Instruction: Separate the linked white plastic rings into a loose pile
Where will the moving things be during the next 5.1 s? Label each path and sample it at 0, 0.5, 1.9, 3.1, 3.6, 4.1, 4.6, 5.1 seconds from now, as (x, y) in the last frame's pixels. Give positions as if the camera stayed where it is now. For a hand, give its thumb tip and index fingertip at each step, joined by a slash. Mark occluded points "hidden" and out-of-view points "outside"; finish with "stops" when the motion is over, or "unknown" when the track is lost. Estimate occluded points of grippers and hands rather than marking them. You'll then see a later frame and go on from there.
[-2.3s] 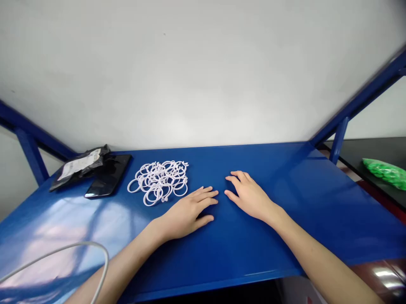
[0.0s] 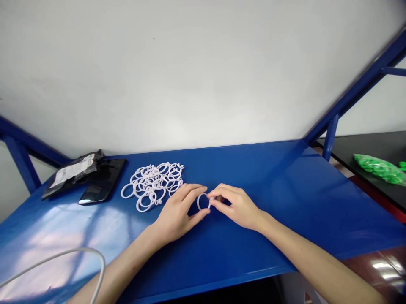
white plastic ring: (204, 202) (205, 202) (246, 174) stops
white plastic ring: hidden hidden hidden (208, 201) (206, 202) (209, 203) (244, 171) (245, 168)
left hand: (207, 206)/(208, 193) (202, 198)/(203, 199) (175, 180)/(175, 181) (202, 199)/(205, 199) (204, 204)/(207, 203) (199, 193)/(201, 191) (178, 176)/(178, 178) (179, 175)/(178, 179)
right hand: (211, 200)/(206, 199) (207, 200)/(208, 197) (244, 174)/(244, 174) (208, 200)/(206, 200) (207, 204)/(209, 207) (208, 200)/(208, 201) (240, 171)/(242, 168) (223, 185)/(223, 179)

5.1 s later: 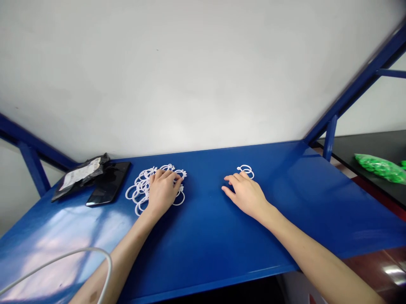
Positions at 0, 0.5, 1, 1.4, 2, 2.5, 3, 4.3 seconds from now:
white plastic ring: hidden (209, 202) (210, 200) (210, 203) (209, 198) (247, 167) stops
left hand: (182, 177)/(181, 181) (207, 200)/(207, 204) (207, 201)/(208, 202) (207, 205)/(210, 206) (202, 198)/(205, 197) (174, 186)/(170, 186) (171, 187)/(166, 192) (204, 200)/(205, 201)
right hand: (224, 186)/(224, 181) (212, 202)/(208, 200) (209, 203)/(210, 202) (210, 206)/(210, 210) (208, 201)/(209, 202) (243, 170)/(246, 168) (221, 189)/(221, 184) (209, 201)/(211, 204)

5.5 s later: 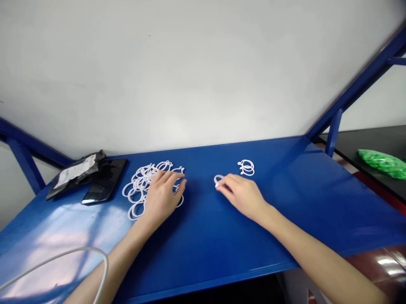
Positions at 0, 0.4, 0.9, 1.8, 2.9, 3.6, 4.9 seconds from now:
white plastic ring: (219, 181) (242, 166) (234, 164) stops
white plastic ring: (177, 173) (178, 175) (207, 194) (207, 199) (227, 172) (237, 165) (237, 165)
white plastic ring: hidden hidden hidden hidden hidden (173, 187) (205, 201)
left hand: (185, 179)/(185, 178) (181, 178)/(180, 182) (207, 197)/(207, 203) (204, 200)/(207, 200) (174, 185)/(178, 185) (175, 189)/(174, 191) (206, 199)/(203, 201)
right hand: (219, 185)/(220, 187) (242, 167)/(242, 165) (210, 195)/(206, 196) (209, 199)/(207, 202) (226, 176)/(228, 178) (223, 182)/(223, 178) (207, 199)/(206, 204)

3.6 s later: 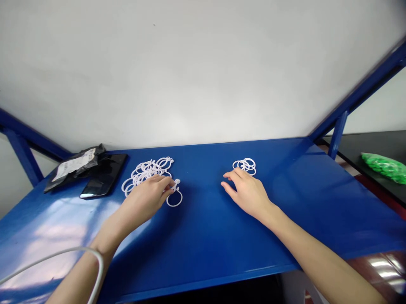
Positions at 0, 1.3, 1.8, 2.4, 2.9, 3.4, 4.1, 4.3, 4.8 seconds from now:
white plastic ring: (174, 184) (207, 200) (208, 202) (239, 166) (227, 169) stops
white plastic ring: (174, 198) (174, 198) (174, 198) (176, 197) (206, 212) (206, 202) (207, 201) (208, 203) (208, 205)
left hand: (175, 186)/(174, 189) (207, 198)/(204, 200) (206, 205)/(207, 206) (174, 187)/(178, 184) (201, 202)/(209, 202) (199, 198)/(202, 195) (204, 202)/(205, 203) (204, 204)/(206, 206) (203, 209)/(207, 209)
right hand: (224, 181)/(224, 177) (208, 197)/(207, 203) (210, 203)/(207, 207) (236, 170)/(236, 169) (209, 203)/(208, 203) (207, 200)/(206, 199) (208, 203)/(208, 206) (209, 205)/(207, 209) (210, 208)/(207, 211)

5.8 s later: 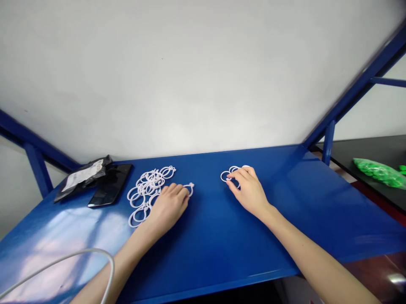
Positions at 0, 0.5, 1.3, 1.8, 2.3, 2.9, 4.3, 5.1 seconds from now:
white plastic ring: (187, 190) (205, 206) (205, 209) (204, 211) (206, 207) (232, 178) (225, 183) (225, 183)
left hand: (188, 196)/(187, 200) (204, 213)/(203, 215) (206, 215)/(210, 199) (207, 216)/(211, 202) (207, 214)/(209, 198) (171, 180)/(173, 178) (207, 202)/(204, 205) (208, 213)/(209, 215)
right hand: (228, 181)/(227, 178) (211, 216)/(204, 209) (213, 206)/(209, 207) (213, 208)/(210, 210) (214, 203)/(211, 204) (233, 178)/(231, 176) (210, 202)/(207, 202) (212, 212)/(208, 217)

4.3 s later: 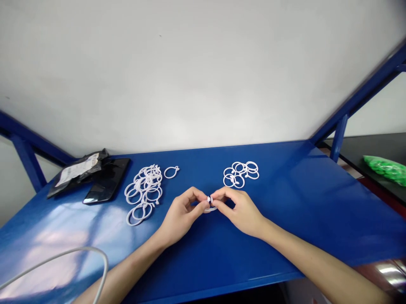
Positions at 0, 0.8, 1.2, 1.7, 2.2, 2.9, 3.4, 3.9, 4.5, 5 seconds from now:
white plastic ring: (210, 204) (211, 211) (213, 195) (240, 180) (249, 189) stops
white plastic ring: (171, 172) (171, 172) (171, 172) (178, 182) (207, 203) (214, 210) (214, 209) (215, 211) (213, 204) (237, 178)
left hand: (210, 201)/(206, 204) (211, 213)/(212, 214) (201, 196)/(204, 193) (183, 186)/(185, 187) (198, 209)/(210, 209) (208, 206)/(208, 207) (209, 205)/(210, 208) (209, 213)/(212, 214) (204, 206)/(211, 205) (153, 202)/(163, 194)
right hand: (212, 201)/(210, 201) (215, 212)/(210, 217) (216, 197)/(215, 198) (231, 177)/(229, 180) (214, 203)/(209, 200) (212, 208)/(212, 210) (212, 207)/(210, 209) (214, 214)/(214, 219) (213, 207)/(213, 207) (232, 178)/(232, 175)

